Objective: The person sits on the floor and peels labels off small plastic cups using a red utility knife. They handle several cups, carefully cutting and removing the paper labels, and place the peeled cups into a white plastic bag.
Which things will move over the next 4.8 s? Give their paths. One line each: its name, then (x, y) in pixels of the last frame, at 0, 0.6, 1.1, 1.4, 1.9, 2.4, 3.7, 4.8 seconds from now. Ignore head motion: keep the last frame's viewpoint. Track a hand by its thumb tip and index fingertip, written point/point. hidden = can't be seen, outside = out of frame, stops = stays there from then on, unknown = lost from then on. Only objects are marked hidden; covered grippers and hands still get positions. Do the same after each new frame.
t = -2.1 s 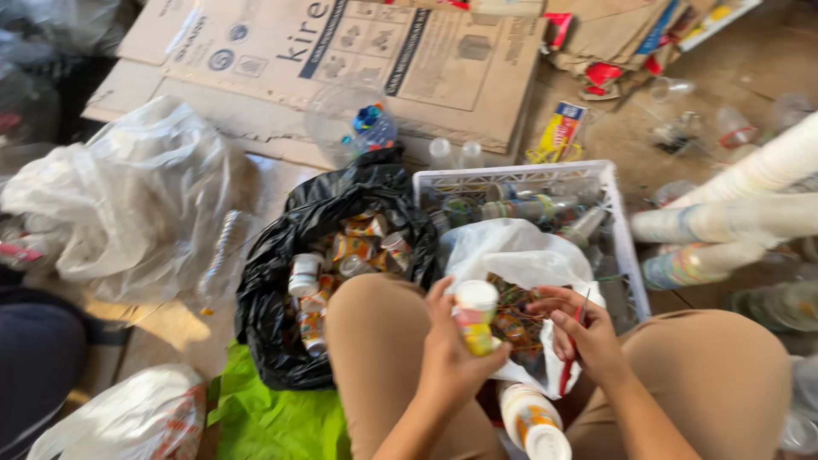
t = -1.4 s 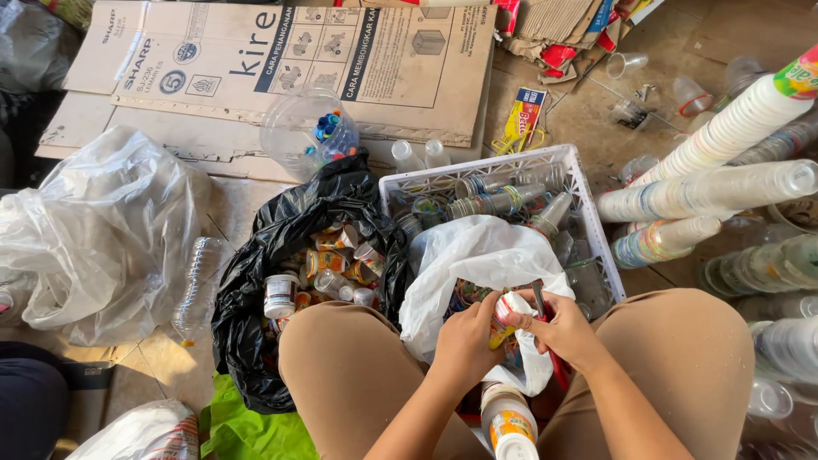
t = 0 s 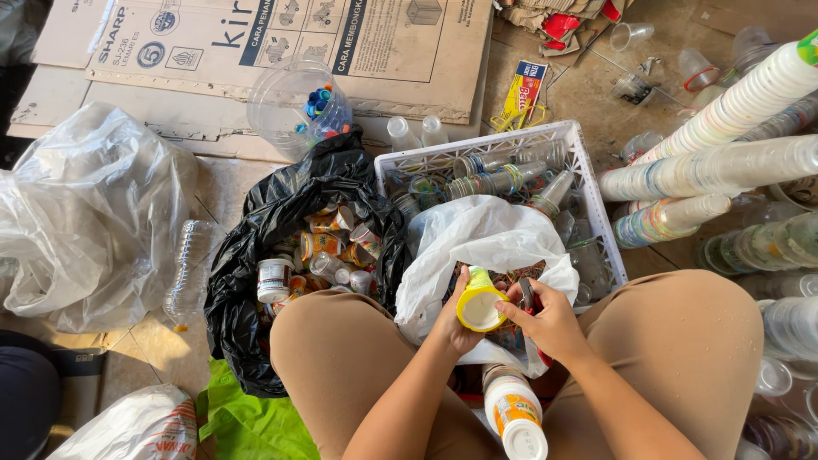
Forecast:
small yellow and green plastic cup: (482, 302) (493, 289) (486, 293) (477, 297) (479, 297) (470, 286) (497, 304) (472, 295)
red utility knife: (534, 319) (543, 321) (549, 300) (569, 310) (552, 317) (540, 319) (555, 323) (549, 321)
left hand: (461, 268)/(492, 285) (462, 263)/(460, 259) (494, 308)/(481, 267) (477, 310)/(481, 270) (479, 304)/(485, 270) (476, 285)/(472, 261) (498, 323)/(501, 280) (473, 320)/(475, 271)
right hand: (500, 308)/(506, 303) (514, 290)/(520, 284) (533, 288)/(526, 287) (514, 291)/(518, 292) (505, 298)/(509, 301) (503, 297)/(506, 303) (556, 252)/(558, 271) (503, 299)/(513, 311)

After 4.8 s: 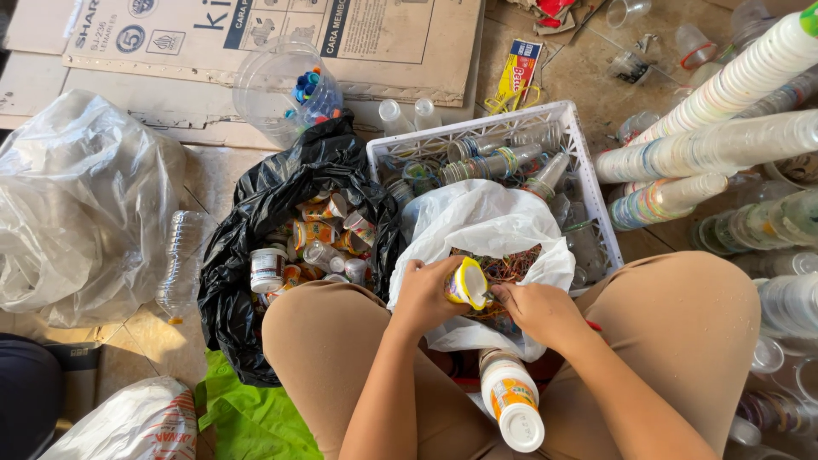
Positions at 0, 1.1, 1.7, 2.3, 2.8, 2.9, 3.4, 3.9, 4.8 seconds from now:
small yellow and green plastic cup: (467, 284) (484, 278) (468, 264) (466, 260) (465, 262) (465, 260) (462, 262) (462, 261) (448, 259)
red utility knife: (543, 309) (536, 309) (526, 321) (525, 331) (528, 340) stops
left hand: (467, 309)/(469, 260) (469, 290)/(449, 243) (461, 260)/(475, 268) (470, 265)/(465, 254) (476, 275)/(459, 256) (473, 274)/(455, 256) (474, 275)/(452, 257) (468, 264)/(447, 258) (476, 268)/(458, 254)
right hand: (497, 287)/(507, 299) (506, 277)/(512, 270) (518, 266)/(510, 277) (509, 273)/(500, 276) (510, 281)/(499, 283) (509, 284)/(499, 286) (505, 282)/(495, 292) (505, 279)/(497, 290) (502, 286)/(494, 294)

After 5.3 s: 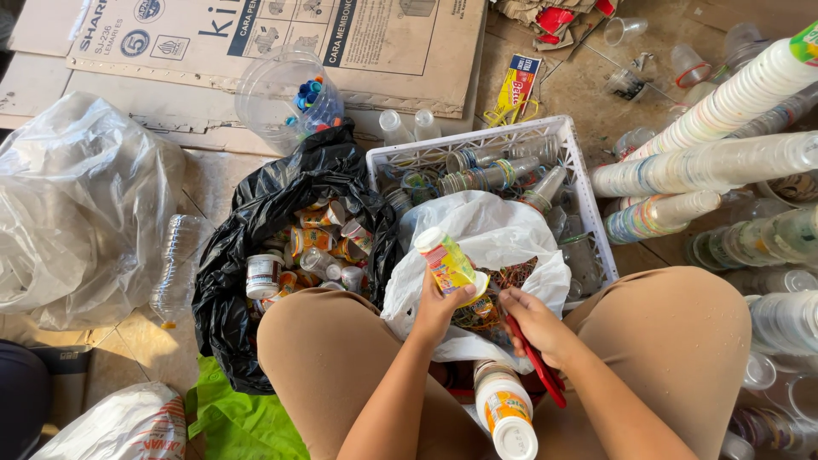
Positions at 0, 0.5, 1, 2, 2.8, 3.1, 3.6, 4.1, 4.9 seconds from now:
small yellow and green plastic cup: (449, 264) (460, 272) (464, 267) (474, 266) (458, 260) (459, 258) (467, 266) (457, 254) (465, 258)
left hand: (477, 290)/(458, 260) (486, 298)/(464, 260) (488, 288)/(460, 258) (493, 288)/(471, 260) (476, 269)/(454, 254) (471, 269)/(451, 253) (470, 275)/(458, 258) (461, 272)/(450, 245) (452, 277)/(472, 258)
right hand: (505, 295)/(498, 306) (506, 290)/(498, 300) (508, 288)/(498, 294) (518, 278)/(509, 287) (504, 296)/(498, 304) (508, 289)/(502, 301) (510, 288)/(501, 293) (504, 301)/(496, 311) (499, 293)/(493, 302)

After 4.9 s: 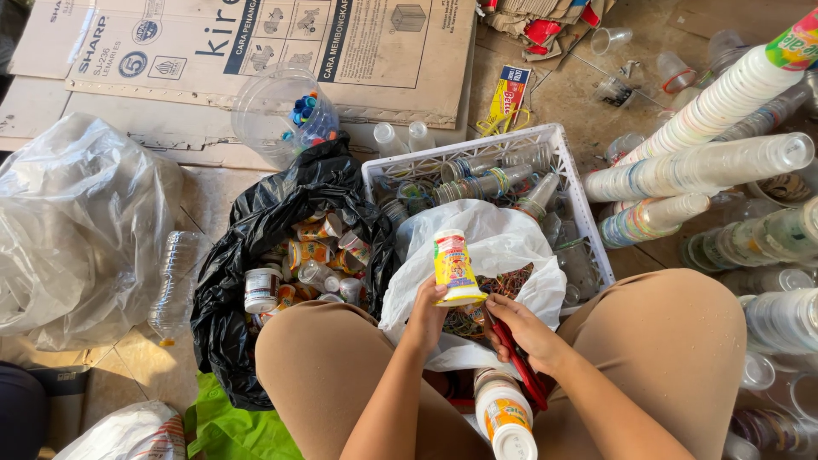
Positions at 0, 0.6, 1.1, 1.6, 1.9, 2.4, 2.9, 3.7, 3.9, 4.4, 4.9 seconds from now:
left hand: (442, 288)/(462, 269) (431, 287)/(446, 271) (454, 290)/(464, 266) (460, 293)/(452, 259) (461, 290)/(443, 259) (465, 288)/(446, 271) (472, 289)/(450, 274) (463, 285)/(439, 270) (457, 285)/(437, 270) (465, 293)/(425, 256) (459, 291)/(435, 257)
right hand: (490, 302)/(484, 311) (502, 292)/(500, 310) (495, 300)/(494, 313) (494, 301)/(490, 313) (496, 299)/(489, 311) (495, 296)/(488, 301) (496, 295)/(492, 303) (493, 297)/(487, 306) (491, 301)/(485, 313) (493, 298)/(486, 309) (492, 302)/(487, 320)

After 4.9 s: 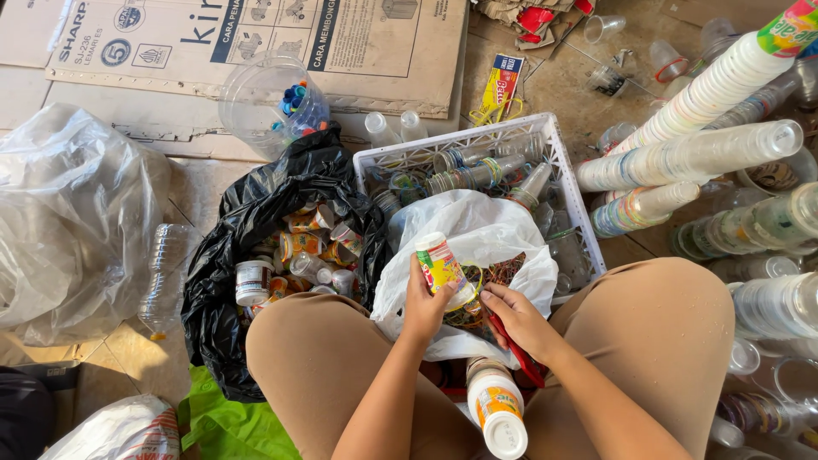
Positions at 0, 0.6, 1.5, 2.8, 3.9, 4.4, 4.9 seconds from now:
left hand: (455, 282)/(430, 249) (450, 286)/(445, 262) (442, 274)/(440, 247) (447, 265)/(431, 255) (459, 266)/(432, 248) (450, 269)/(407, 242) (476, 292)/(428, 258)
right hand: (487, 293)/(482, 311) (482, 302)/(479, 319) (488, 291)/(485, 308) (484, 283)/(479, 298) (487, 276)/(483, 289) (501, 275)/(490, 300) (495, 274)/(488, 303)

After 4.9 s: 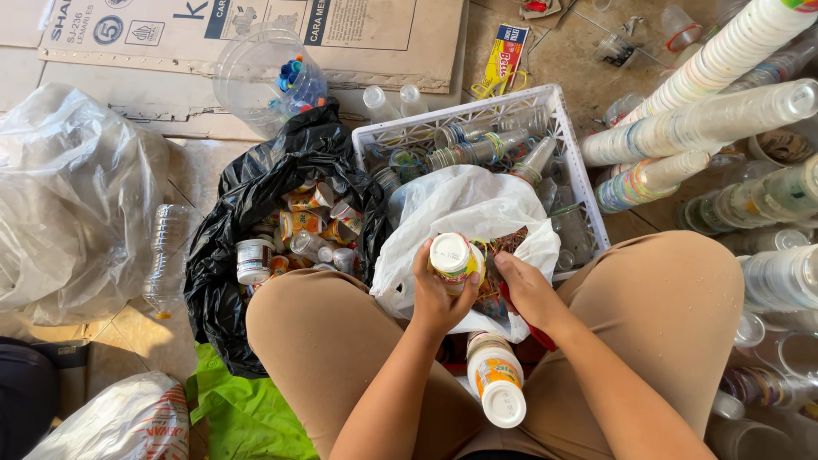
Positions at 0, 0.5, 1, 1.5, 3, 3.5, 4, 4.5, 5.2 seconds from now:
small yellow and green plastic cup: (455, 261) (444, 242) (450, 246) (447, 250) stops
left hand: (480, 275)/(431, 241) (454, 256)/(415, 221) (459, 260)/(421, 226) (458, 259)/(421, 236) (457, 261)/(414, 248) (469, 255)/(444, 241) (458, 245)/(427, 235) (461, 244)/(427, 237) (459, 251)/(422, 242)
right hand: (500, 257)/(492, 287) (499, 262)/(484, 285) (494, 267)/(479, 284) (494, 264)/(479, 277) (493, 262)/(484, 275) (495, 258)/(489, 277) (493, 268)/(484, 282) (494, 266)/(480, 272) (494, 261)/(481, 271)

